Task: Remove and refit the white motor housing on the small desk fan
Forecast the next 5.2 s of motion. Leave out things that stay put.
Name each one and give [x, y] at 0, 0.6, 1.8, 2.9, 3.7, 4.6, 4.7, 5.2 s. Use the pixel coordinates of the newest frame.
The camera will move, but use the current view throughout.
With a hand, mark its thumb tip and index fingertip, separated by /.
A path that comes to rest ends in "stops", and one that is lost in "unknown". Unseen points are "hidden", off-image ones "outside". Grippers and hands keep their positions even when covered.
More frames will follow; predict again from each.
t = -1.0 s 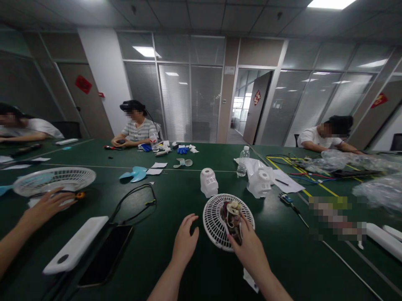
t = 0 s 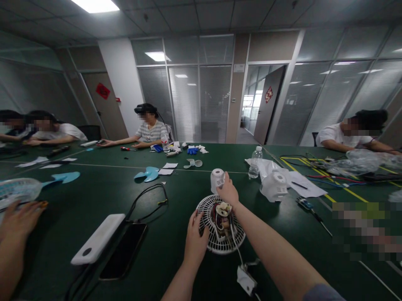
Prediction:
small white desk fan: [220, 224] [220, 224] [225, 228] [229, 232] stops
white vented motor housing: [218, 179] [221, 179] [237, 201] [239, 216] [237, 217] [237, 217] [238, 218] [240, 220]
left hand: [205, 226]/[204, 211] [205, 226]/[204, 212] [209, 228]/[210, 217] [209, 228]/[212, 218] [210, 229]/[212, 219] stops
right hand: [219, 186]/[227, 172] [222, 185]/[230, 172] [241, 217]/[251, 195] [241, 235]/[248, 211] [237, 236]/[246, 214] [240, 236]/[245, 211] [241, 237]/[244, 211] [244, 239]/[249, 214]

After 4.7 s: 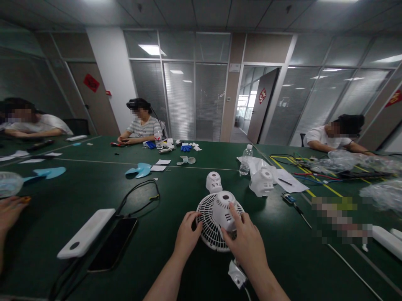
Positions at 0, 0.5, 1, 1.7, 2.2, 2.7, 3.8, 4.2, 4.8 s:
small white desk fan: [218, 224] [218, 224] [218, 224] [240, 229] [267, 227] [308, 236] [309, 234] [285, 229] [214, 215]
white vented motor housing: [225, 209] [227, 210] [226, 213] [252, 218] [281, 216] [327, 223] [265, 175] stops
left hand: [200, 220]/[203, 213] [201, 221]/[202, 213] [201, 221]/[202, 214] [198, 220]/[200, 214] [198, 221]/[199, 216] [199, 221]/[201, 215] [199, 220]/[201, 215] [201, 224]/[204, 217] [206, 226]/[203, 207]
right hand: [227, 226]/[231, 203] [230, 228]/[235, 205] [229, 233]/[235, 209] [256, 238]/[266, 212] [280, 230]/[297, 214] [322, 236]/[351, 228] [321, 226]/[341, 213] [287, 232]/[294, 222] [225, 189]/[228, 183]

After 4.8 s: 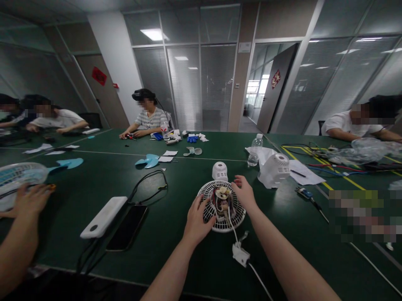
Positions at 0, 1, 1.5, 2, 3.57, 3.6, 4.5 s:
small white desk fan: [221, 206] [220, 208] [220, 209] [236, 213] [300, 216] stops
white vented motor housing: [220, 172] [228, 191] [223, 197] [245, 203] [279, 160] [278, 159] [222, 149]
stack of white motor housings: [272, 176] [272, 176] [272, 176] [272, 176] [270, 173] [269, 173] [227, 162]
left hand: [213, 217]/[210, 198] [212, 214]/[209, 198] [210, 214]/[209, 199] [206, 211]/[203, 198] [206, 210]/[205, 203] stops
right hand: [232, 181]/[236, 175] [229, 204]/[240, 181] [224, 215]/[237, 193] [249, 220]/[259, 197] [273, 170]/[293, 160] [272, 170]/[292, 160] [224, 164]/[234, 147]

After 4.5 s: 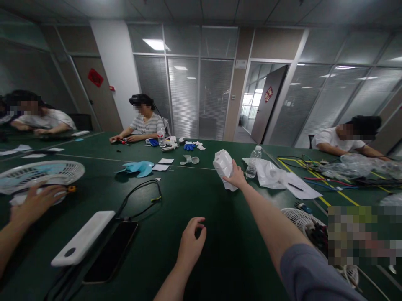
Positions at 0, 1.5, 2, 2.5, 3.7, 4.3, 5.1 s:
small white desk fan: [305, 228] hidden [275, 249] [226, 233] [225, 230] [223, 234] [228, 241]
white vented motor housing: [222, 161] [223, 166] [223, 166] [223, 166] [227, 163] [239, 204] [230, 226]
stack of white motor housings: [227, 175] [221, 181] stops
left hand: [204, 228]/[204, 220] [205, 231]/[207, 222] [210, 238]/[211, 226] [207, 231]/[203, 214] [209, 230]/[205, 215] [209, 230]/[205, 216] [216, 243]/[214, 220]

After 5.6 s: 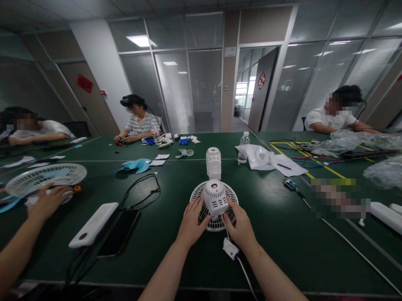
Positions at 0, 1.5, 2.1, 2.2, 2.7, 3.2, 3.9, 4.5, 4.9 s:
small white desk fan: [214, 209] [213, 208] [213, 208] [212, 207] [212, 207] [207, 206] [278, 211] [282, 209] [282, 209]
white vented motor housing: [215, 198] [215, 197] [215, 197] [215, 197] [215, 198] [216, 195] [296, 204] [279, 170] [265, 171]
left hand: [207, 216]/[204, 197] [211, 218]/[205, 196] [210, 218]/[204, 195] [207, 216]/[203, 195] [193, 205]/[193, 195] [190, 204]/[191, 199] [193, 206]/[193, 202] stops
right hand: [227, 214]/[227, 196] [231, 217]/[226, 197] [231, 216]/[226, 197] [231, 216]/[227, 197] [232, 213]/[232, 197] [218, 210]/[228, 188] [289, 215]/[313, 201] [275, 181]/[296, 168] unknown

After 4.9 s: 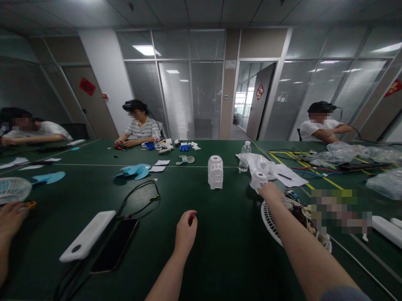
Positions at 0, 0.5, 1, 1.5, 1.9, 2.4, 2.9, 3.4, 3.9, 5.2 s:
small white desk fan: [295, 224] [295, 224] [263, 221] [210, 210] [212, 212] [215, 213] stops
white vented motor housing: [215, 166] [215, 166] [215, 166] [215, 166] [215, 166] [215, 165] [217, 165] [217, 164] [217, 166] [218, 203]
white vented motor housing: [270, 182] [258, 182] stops
left hand: [196, 217]/[197, 212] [196, 217]/[198, 213] [198, 218]/[200, 213] [198, 218]/[196, 205] [200, 220]/[196, 204] [203, 223]/[201, 205] stops

